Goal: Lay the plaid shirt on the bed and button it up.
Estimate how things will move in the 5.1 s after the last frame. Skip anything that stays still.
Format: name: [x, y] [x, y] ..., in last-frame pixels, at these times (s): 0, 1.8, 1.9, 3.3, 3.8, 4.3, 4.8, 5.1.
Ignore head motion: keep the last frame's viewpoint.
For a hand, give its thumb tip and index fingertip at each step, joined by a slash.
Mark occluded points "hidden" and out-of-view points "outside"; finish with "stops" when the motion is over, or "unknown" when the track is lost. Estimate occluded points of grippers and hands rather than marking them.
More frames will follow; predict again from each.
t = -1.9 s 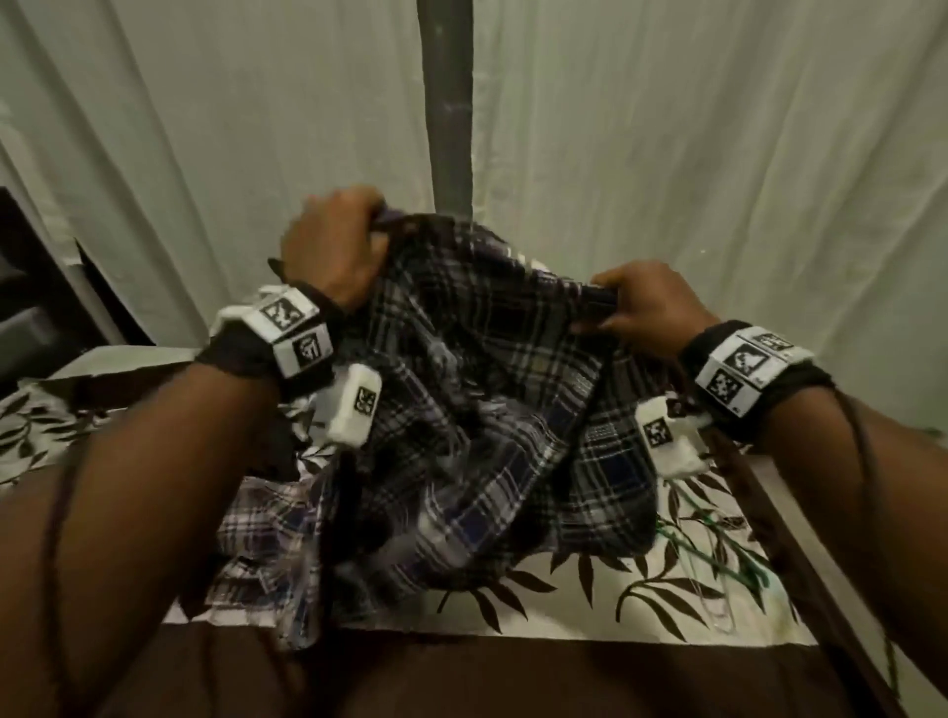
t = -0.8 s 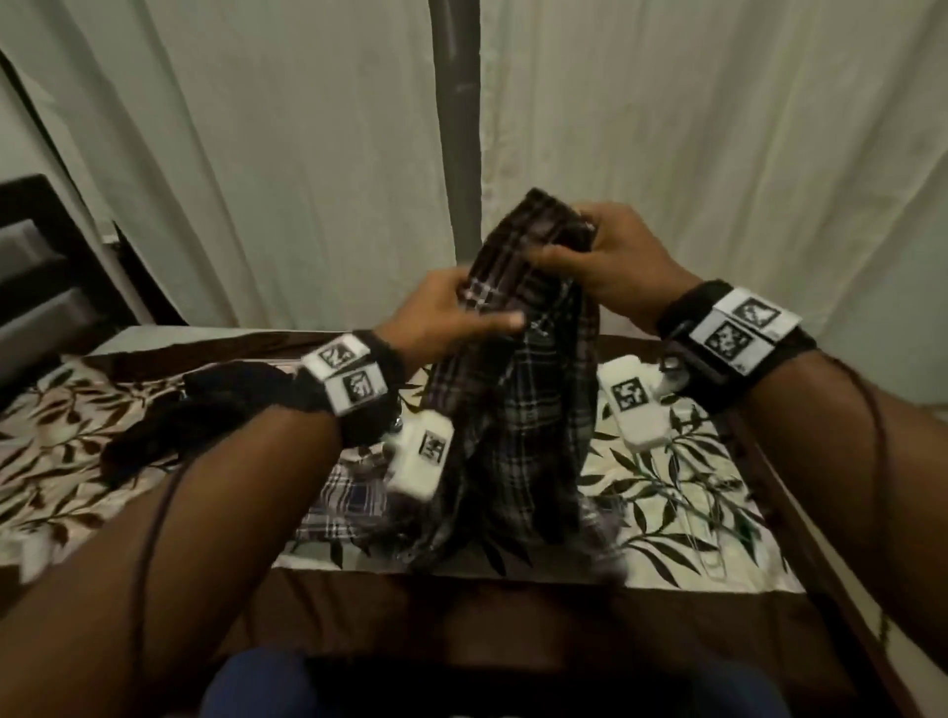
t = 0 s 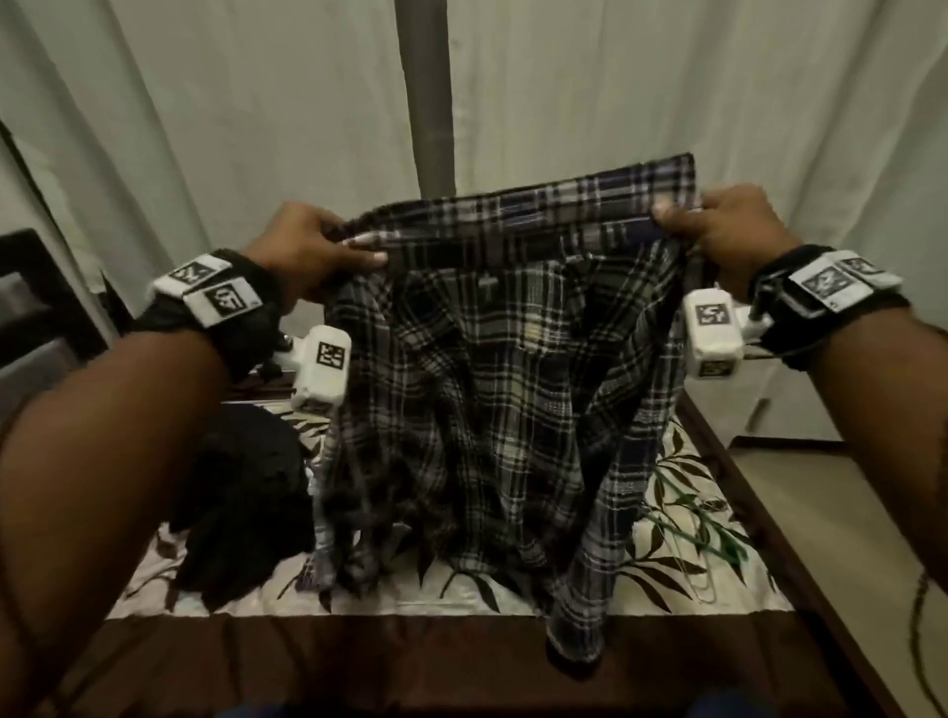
blue and white plaid shirt: [504, 392] [486, 457] [484, 471] hidden hidden hidden [503, 533] [503, 533]
green plastic hanger: [704, 526] [704, 526] [704, 526] [704, 526] [634, 498] [582, 477] [542, 462] [527, 487]
left hand: [381, 258]/[364, 257] [423, 284]/[428, 284] [450, 308]/[453, 314] unknown
right hand: [642, 198]/[659, 221] [546, 256]/[534, 256] [540, 286]/[533, 293] unknown

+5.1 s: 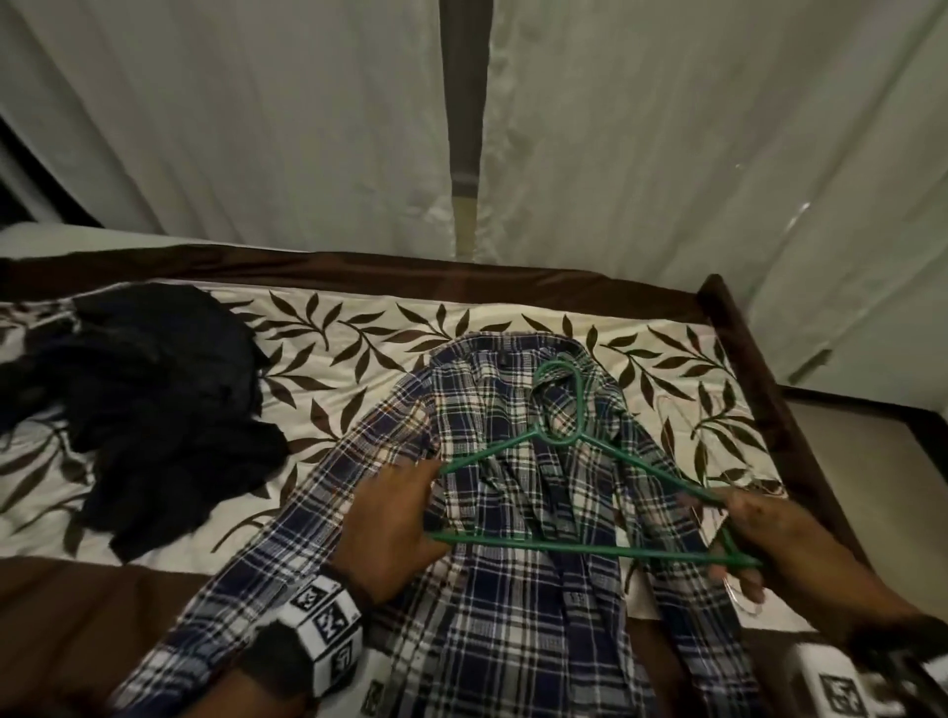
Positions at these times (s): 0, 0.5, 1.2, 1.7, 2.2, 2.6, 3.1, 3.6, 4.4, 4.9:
blue and white plaid shirt: [511, 533] [511, 533] [510, 462] [498, 449] [512, 461] [508, 458] [515, 454] [496, 472] [475, 476] [475, 480]
green plastic hanger: [563, 489] [566, 375] [547, 354] [501, 340] [511, 358] [505, 359] [499, 358] [494, 351] stops
left hand: [455, 546]/[446, 474] [586, 560]/[574, 518] [447, 374]/[440, 385] [475, 368]/[466, 351] [505, 400]/[495, 398] [491, 402]/[476, 402] [485, 395]/[471, 395] [490, 394]/[495, 384] [491, 368]/[482, 373] [490, 376]/[488, 381]
right hand: [726, 488]/[687, 494] [548, 513]/[562, 431] [602, 413]/[609, 345] [519, 388]/[524, 329] [557, 354]/[572, 345] [566, 338]/[574, 339] [602, 328]/[611, 335] [513, 403]/[515, 405] [510, 381]/[512, 384] [505, 373]/[510, 387]

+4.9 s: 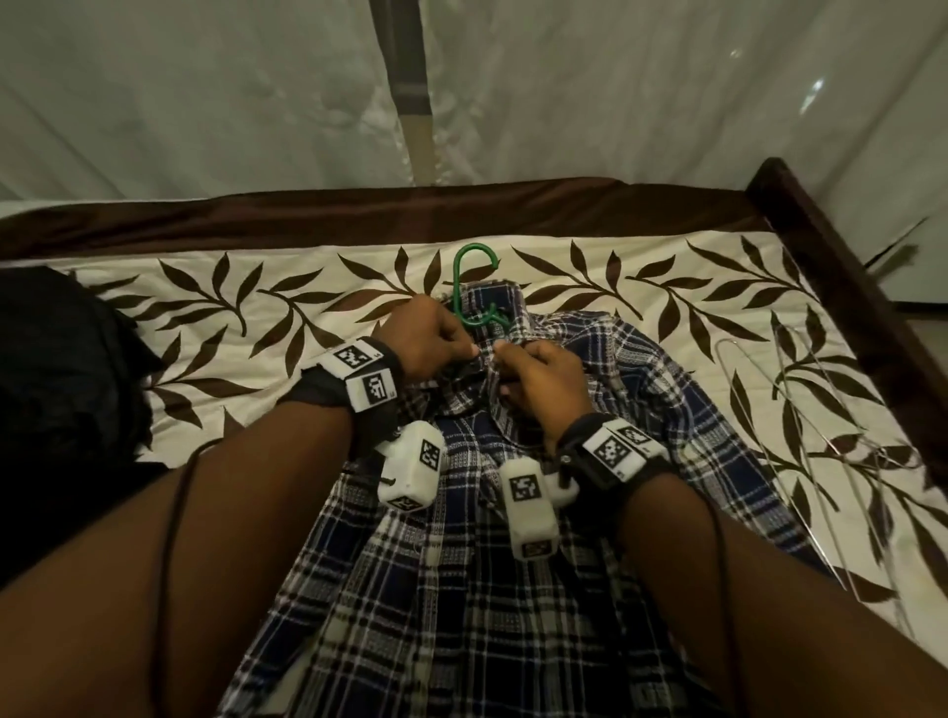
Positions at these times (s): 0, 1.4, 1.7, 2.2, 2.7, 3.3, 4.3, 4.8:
blue and white plaid shirt: [467, 526] [470, 551] [468, 547] [464, 542] [468, 543] [471, 542] [469, 552] [472, 545]
left hand: [474, 349]/[472, 357] [474, 360]/[472, 357] [471, 363]/[471, 358] [484, 348]/[479, 354] [491, 341]/[470, 362] [474, 363]/[466, 366] [465, 389]/[463, 354] [458, 326]/[453, 297]
right hand: [496, 343]/[506, 364] [478, 375]/[487, 381] [472, 379]/[485, 379] [477, 381]/[491, 377] [478, 383]/[483, 372] [484, 380]/[490, 358] [481, 380]/[480, 367] [488, 372]/[490, 347]

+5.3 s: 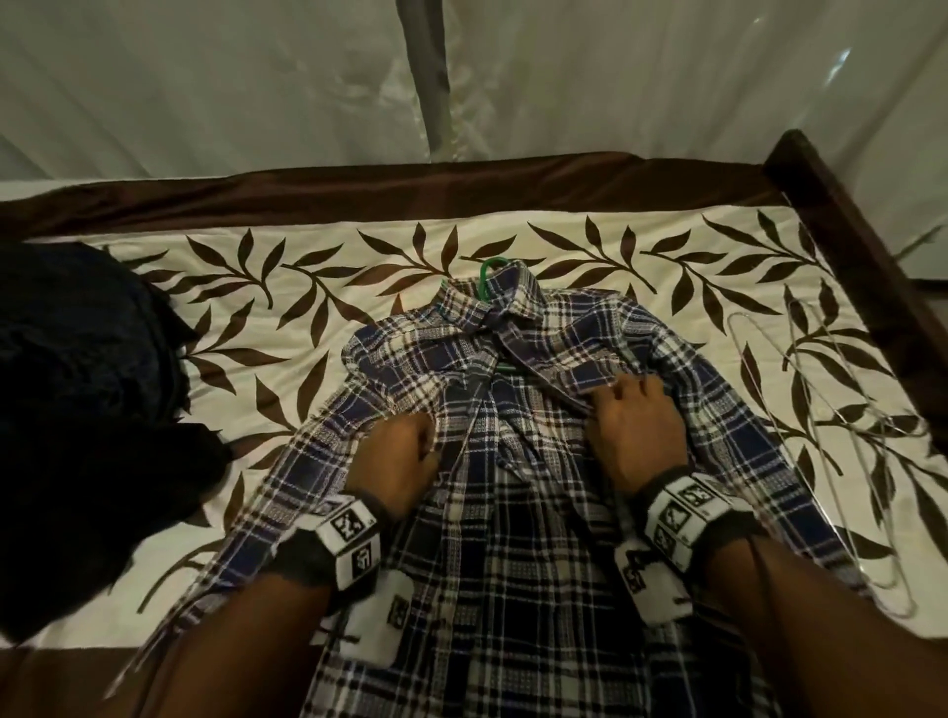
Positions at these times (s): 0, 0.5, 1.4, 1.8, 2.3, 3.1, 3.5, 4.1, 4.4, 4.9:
blue and white plaid shirt: [504, 496] [521, 540] [527, 559] [534, 552] [525, 533] [521, 519] [529, 519] [531, 508] [515, 494] [504, 484]
left hand: [440, 451]/[425, 454] [438, 546]/[417, 507] [427, 514]/[424, 493] [500, 519]/[506, 528] [480, 446]/[471, 437] [498, 424]/[492, 410] [498, 393]/[505, 400] [497, 389]/[504, 402] [486, 339]/[488, 307] [492, 337]/[474, 339]
right hand: [597, 431]/[613, 409] [610, 457]/[631, 454] [690, 486]/[694, 487] [609, 504]/[621, 507] [543, 435]/[552, 421] [565, 374]/[565, 387] [557, 376]/[561, 376] [560, 376]/[564, 381] [531, 334]/[552, 353] [551, 330]/[555, 337]

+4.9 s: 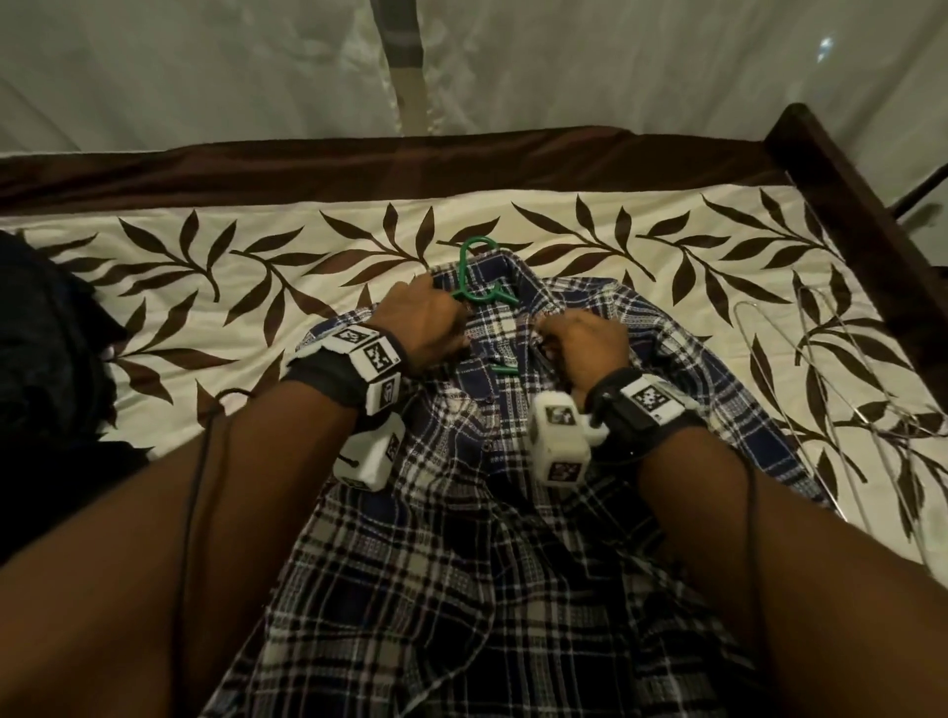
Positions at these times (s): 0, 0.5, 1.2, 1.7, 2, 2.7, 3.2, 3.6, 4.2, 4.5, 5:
blue and white plaid shirt: [489, 503] [493, 512] [489, 521] stops
left hand: [473, 333]/[452, 335] [482, 306]/[476, 328] [491, 325]/[484, 333] [491, 327]/[488, 337] [495, 327]/[489, 339] [513, 321]/[513, 307] [501, 330]/[488, 295] [500, 331]/[492, 302] [493, 325]/[497, 310] [497, 327]/[500, 308] [515, 328]/[556, 290]
right hand: [541, 323]/[545, 331] [523, 325]/[534, 326] [497, 348]/[502, 343] [494, 347]/[505, 338] [500, 348]/[506, 344] [511, 349]/[517, 344] [513, 339]/[510, 321] [518, 328]/[514, 320] [507, 334]/[512, 316] [511, 334]/[511, 325] [514, 333]/[512, 326]

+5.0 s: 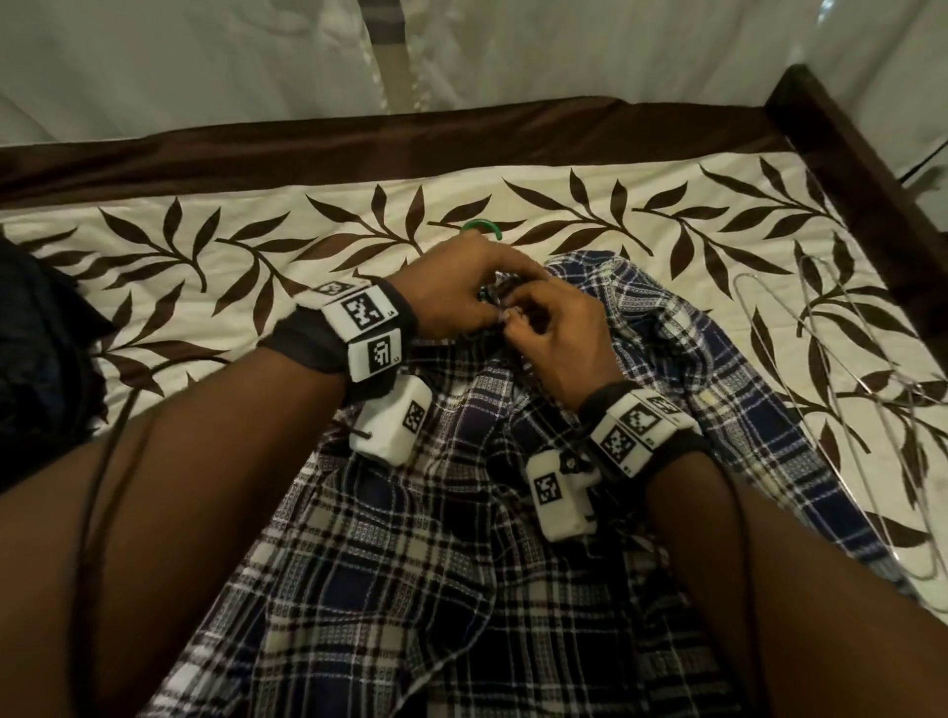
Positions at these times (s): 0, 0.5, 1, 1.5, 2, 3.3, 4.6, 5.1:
left hand: [508, 307]/[548, 266] [504, 312]/[503, 308] [493, 316]/[503, 303] [499, 311]/[506, 293] [503, 296]/[504, 294] [492, 309]/[483, 274] [473, 309]/[466, 262] [464, 285]/[470, 260]
right hand: [507, 312]/[505, 305] [514, 317]/[522, 314] [504, 316]/[514, 303] [510, 312]/[513, 308] [511, 310]/[520, 299] [516, 313]/[515, 299] [490, 298]/[490, 288] [488, 276]/[486, 261]

